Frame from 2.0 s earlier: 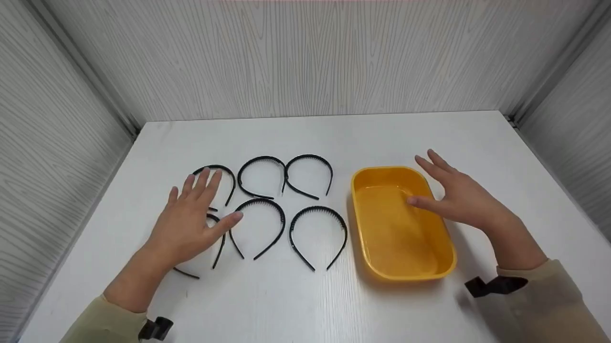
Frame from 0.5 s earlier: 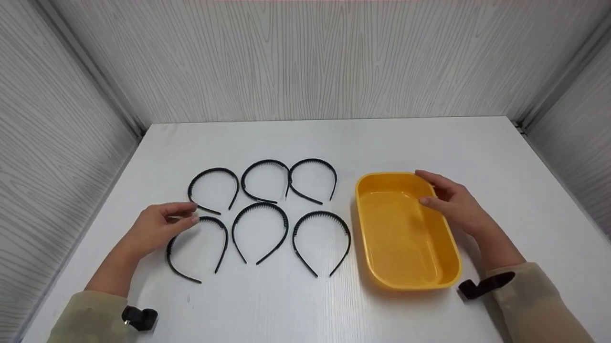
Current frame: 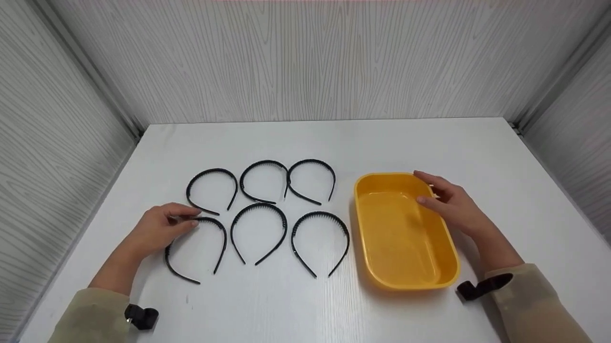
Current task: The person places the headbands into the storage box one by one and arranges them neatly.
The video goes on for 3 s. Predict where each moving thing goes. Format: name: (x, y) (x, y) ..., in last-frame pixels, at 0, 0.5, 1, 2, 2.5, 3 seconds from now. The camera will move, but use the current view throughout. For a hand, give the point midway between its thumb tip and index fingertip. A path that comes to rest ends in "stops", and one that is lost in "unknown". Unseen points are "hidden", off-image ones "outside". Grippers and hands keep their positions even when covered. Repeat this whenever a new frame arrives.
black toothed headband: (196, 248) (196, 248) (196, 248) (197, 246) (210, 237) (258, 215)
left hand: (196, 213) (197, 214) (196, 214) (197, 212) (210, 200) (256, 177)

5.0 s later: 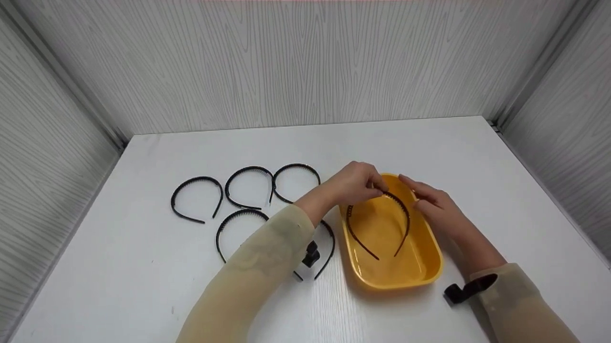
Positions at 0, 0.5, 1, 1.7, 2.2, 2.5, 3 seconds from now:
left hand: (379, 187) (378, 192) (378, 197) (378, 201) (377, 203) (376, 203) (379, 195)

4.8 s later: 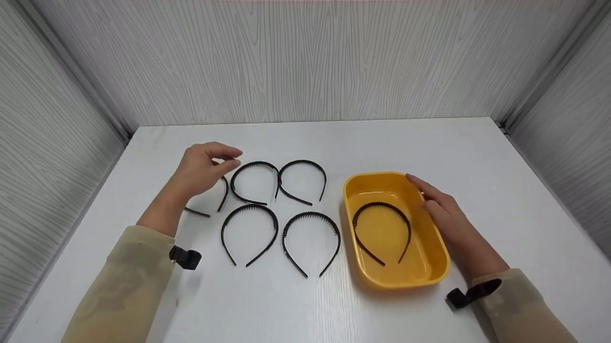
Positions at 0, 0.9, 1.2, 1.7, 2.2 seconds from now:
left hand: (236, 155) (210, 160) (212, 162) (212, 165) (211, 168)

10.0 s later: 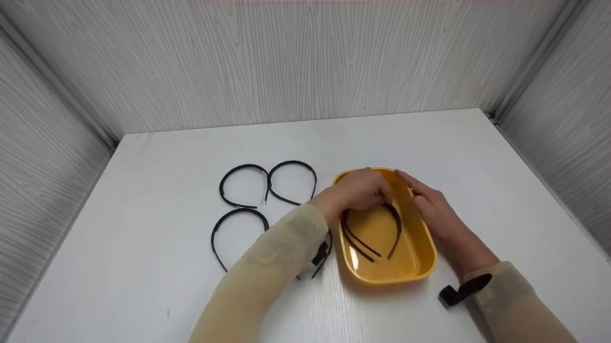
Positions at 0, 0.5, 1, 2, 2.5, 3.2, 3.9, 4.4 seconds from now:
left hand: (384, 196) (384, 197) (385, 197) (386, 198) (385, 198) (384, 199) (383, 198) (378, 184)

